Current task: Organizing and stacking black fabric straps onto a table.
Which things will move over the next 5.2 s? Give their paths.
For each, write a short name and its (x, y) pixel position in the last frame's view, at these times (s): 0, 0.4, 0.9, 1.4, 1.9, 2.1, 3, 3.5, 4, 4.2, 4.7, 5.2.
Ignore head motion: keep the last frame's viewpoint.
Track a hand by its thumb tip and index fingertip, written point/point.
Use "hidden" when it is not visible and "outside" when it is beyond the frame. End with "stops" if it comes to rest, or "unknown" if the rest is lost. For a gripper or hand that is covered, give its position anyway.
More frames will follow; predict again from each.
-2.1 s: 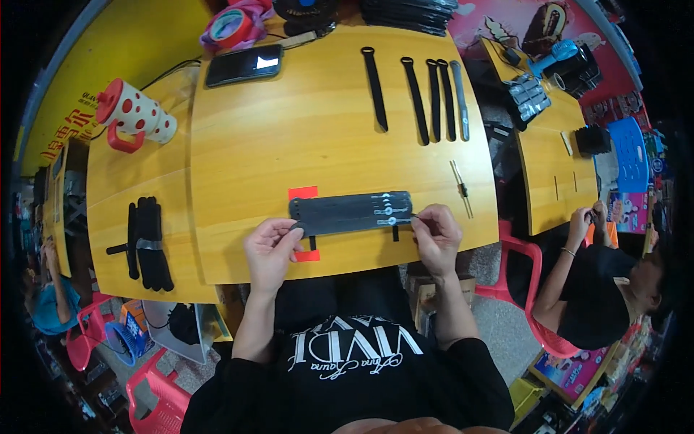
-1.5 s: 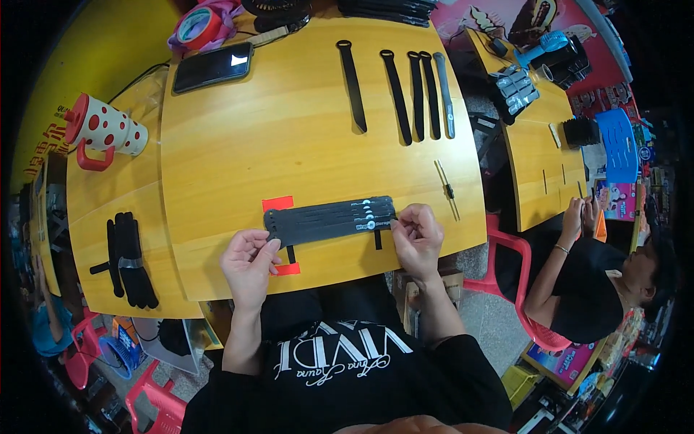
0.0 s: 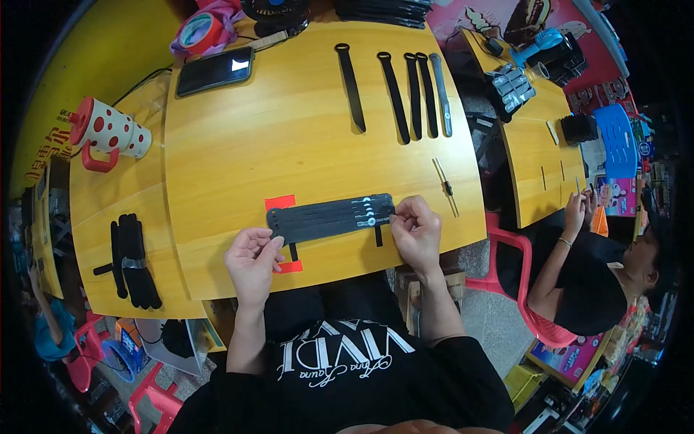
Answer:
black fabric strap: (352, 88) (352, 88) (352, 88) (352, 88) (352, 88) (352, 88) (352, 79) (347, 300) (343, 242) (336, 236) stops
left hand: (277, 238)/(270, 232) (283, 236)/(275, 229) (283, 233)/(274, 228) (282, 234)/(273, 228) (279, 232)/(269, 229) (271, 234)/(261, 225) (277, 272)/(257, 248) (304, 313)/(307, 305) (286, 248)/(285, 243) (281, 242)/(278, 233) (280, 242)/(272, 235) (279, 242)/(270, 236)
right hand: (396, 213)/(400, 213) (401, 213)/(404, 212) (399, 212)/(403, 212) (401, 214)/(405, 215) (398, 210)/(402, 216) (402, 211)/(403, 211) (361, 120)/(363, 114) (400, 282)/(396, 281) (402, 231)/(401, 228) (399, 225)/(400, 221) (396, 219)/(404, 222) (396, 220)/(404, 221)

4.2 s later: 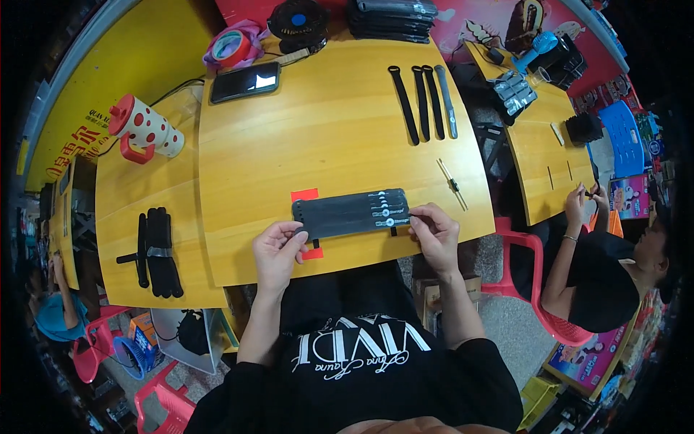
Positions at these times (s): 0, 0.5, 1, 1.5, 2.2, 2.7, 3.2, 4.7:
left hand: (304, 232)/(301, 225) (302, 232)/(295, 226) (301, 233)/(293, 227) (302, 232)/(295, 227) (303, 231)/(296, 227) (309, 230)/(303, 228) (311, 229)/(302, 229) (292, 243)/(284, 225)
right hand: (412, 219)/(412, 214) (409, 214)/(416, 216) (409, 214)/(416, 214) (410, 212)/(416, 213) (410, 211)/(415, 212) (414, 210)/(419, 211) (415, 210)/(420, 212) (404, 140)/(405, 129)

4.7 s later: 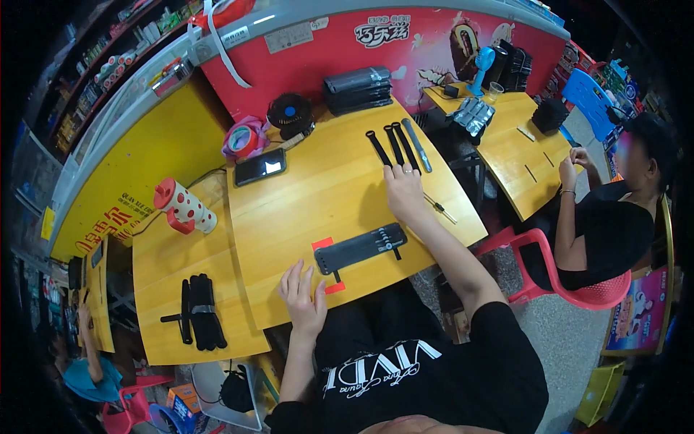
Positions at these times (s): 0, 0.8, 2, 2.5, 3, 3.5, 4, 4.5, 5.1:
black fabric strap: (381, 151) (380, 287) (371, 263) (367, 260) stops
left hand: (320, 285)/(311, 270) (343, 302)/(346, 301) (333, 284)/(333, 281) (329, 282)/(329, 279) unknown
right hand: (391, 187)/(389, 178) (422, 271)/(424, 266) (417, 251)/(416, 249) (414, 245)/(418, 246) (413, 246)/(417, 246) (410, 247)/(413, 247) (415, 245)/(415, 246) (416, 244)/(417, 246) (376, 293)/(376, 262)

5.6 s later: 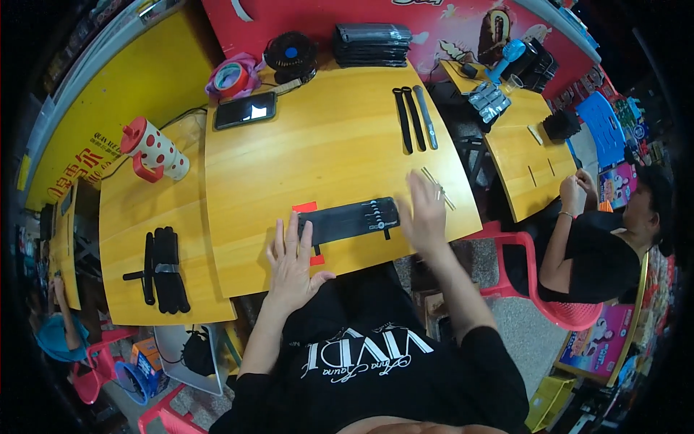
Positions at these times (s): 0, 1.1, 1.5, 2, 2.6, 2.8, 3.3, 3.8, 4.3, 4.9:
black fabric strap: (403, 120) (358, 244) (352, 240) stops
black fabric strap: (415, 119) (415, 119) (415, 119) (415, 119) (415, 119) (415, 119) (415, 119) (415, 119) (415, 119) (392, 191)
left hand: (337, 272)/(306, 224) (315, 261)/(315, 256) (307, 255)/(303, 243) (308, 255)/(304, 246) (311, 253)/(308, 245) (314, 252)/(307, 245) (314, 250)/(302, 243) (306, 254)/(296, 244) (337, 276)/(313, 240) (335, 277)/(331, 256)
right hand: (401, 200)/(410, 175) (406, 238)/(406, 235) (406, 232)/(411, 231) (407, 231)/(412, 230) (408, 227)/(411, 227) (410, 227)/(414, 227) (412, 228)/(416, 226) (409, 231)/(410, 229) (406, 239)/(415, 217) (373, 251)/(371, 244)

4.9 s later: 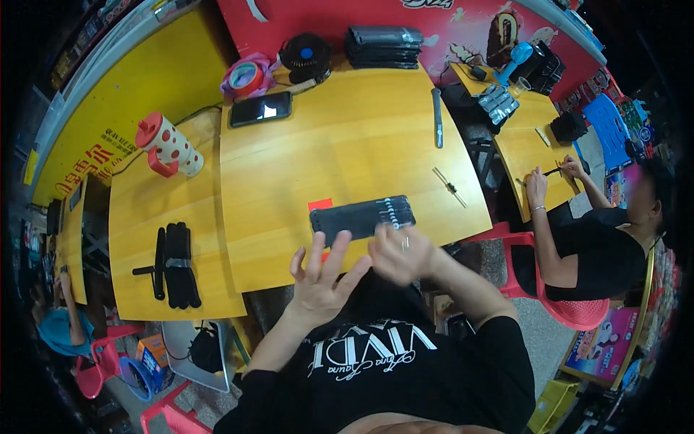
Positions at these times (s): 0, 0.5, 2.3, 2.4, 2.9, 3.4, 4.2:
black fabric strap: (406, 186) (379, 254) (369, 236) stops
left hand: (348, 271)/(345, 249) (334, 268)/(337, 267) (318, 254)/(322, 255) (319, 253)/(322, 255) (320, 255)/(322, 258) (325, 247)/(320, 255) (316, 251)/(296, 249)
right hand: (385, 246)/(384, 238) (424, 241)/(428, 239) (418, 229)/(423, 226) (418, 228)/(423, 226) (417, 228)/(419, 228) (423, 225)/(425, 227) (421, 232)/(424, 223)

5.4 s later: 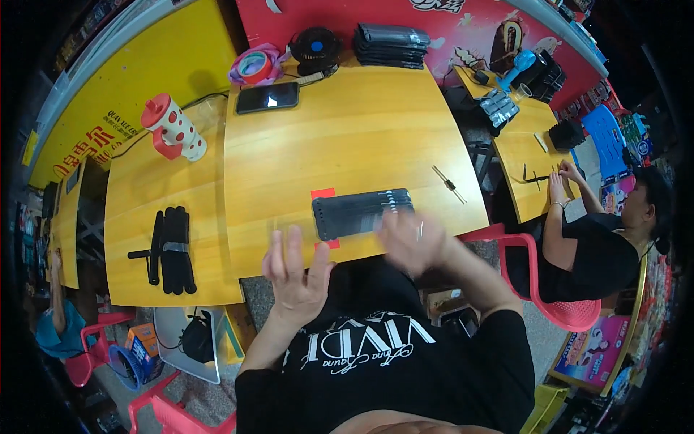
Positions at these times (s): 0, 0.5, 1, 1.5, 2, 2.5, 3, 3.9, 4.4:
black fabric strap: hidden (374, 282) (379, 249) (373, 228) (417, 268) (400, 254) (386, 265) (372, 236) (371, 235)
left hand: (324, 262)/(321, 240) (352, 271)/(351, 264) (334, 257)/(337, 252) (333, 259)/(336, 255) (414, 310)/(417, 304) (356, 268)/(359, 264) (344, 270)/(348, 265) (324, 249)/(326, 247) (324, 249)/(325, 248)
right hand: (394, 235)/(389, 226) (414, 281)/(403, 279) (424, 249)/(422, 244) (423, 234)/(424, 224) (424, 269)/(416, 259) (442, 267)/(437, 252) (448, 263)/(433, 257) (421, 230)/(425, 227) (418, 230)/(424, 226)

